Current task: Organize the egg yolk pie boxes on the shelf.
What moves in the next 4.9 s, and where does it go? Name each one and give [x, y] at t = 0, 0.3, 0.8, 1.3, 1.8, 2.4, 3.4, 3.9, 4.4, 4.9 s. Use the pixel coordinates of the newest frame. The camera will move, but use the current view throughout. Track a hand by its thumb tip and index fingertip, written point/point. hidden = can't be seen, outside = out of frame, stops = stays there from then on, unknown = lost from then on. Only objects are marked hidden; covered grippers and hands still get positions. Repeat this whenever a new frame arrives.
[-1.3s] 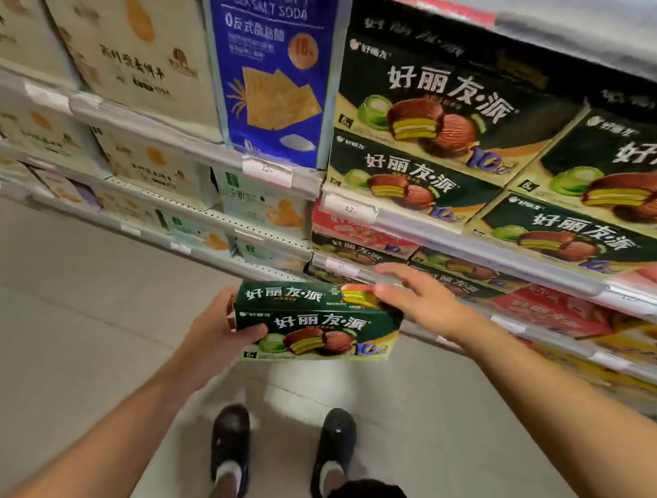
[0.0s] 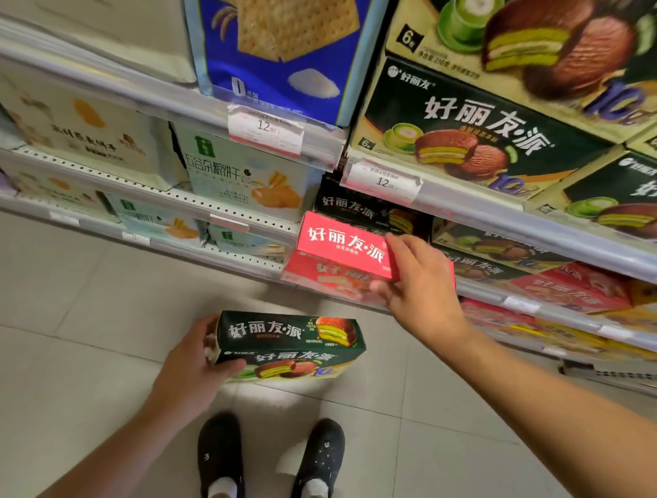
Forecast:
green matcha pie box: [287, 346] [280, 275] [366, 218] [373, 214] [366, 209] stops
pink strawberry pie box: [359, 263] [386, 311] [429, 337] [422, 316] [452, 343] outside outside outside [641, 308] [635, 299]
left hand: [246, 366]/[230, 320] [268, 295]/[252, 252] [325, 215]/[318, 185] [338, 196]/[327, 178] [417, 300]/[395, 289] outside outside outside/[635, 339] [583, 315]/[577, 288] [585, 311]/[604, 287]
right hand: [375, 286]/[389, 237] [416, 337]/[426, 282] [458, 367]/[464, 309] [446, 342]/[452, 290] [480, 370]/[485, 314] outside outside outside outside outside

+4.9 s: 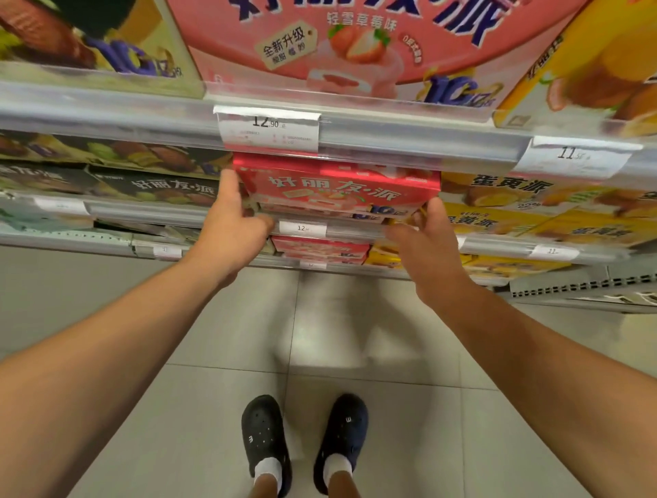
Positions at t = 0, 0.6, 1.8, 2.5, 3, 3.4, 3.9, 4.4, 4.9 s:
pink strawberry pie box: [335, 189] [329, 173] [335, 168] [333, 169] [330, 169] [334, 174] [336, 175] [333, 175] [338, 175]
left hand: [268, 219]/[262, 179] [290, 211]/[279, 175] [286, 223]/[268, 191] [295, 222]/[270, 177] [296, 214]/[273, 179] [285, 218]/[268, 182] [287, 221]/[265, 176] [278, 223]/[259, 186] [144, 212]/[102, 184]
right hand: [384, 230]/[395, 196] [365, 211]/[387, 182] [363, 225]/[386, 186] [345, 206]/[398, 169] [342, 202]/[407, 164] [353, 219]/[388, 175] [358, 223]/[386, 180] [357, 221]/[384, 187] [218, 239]/[236, 206]

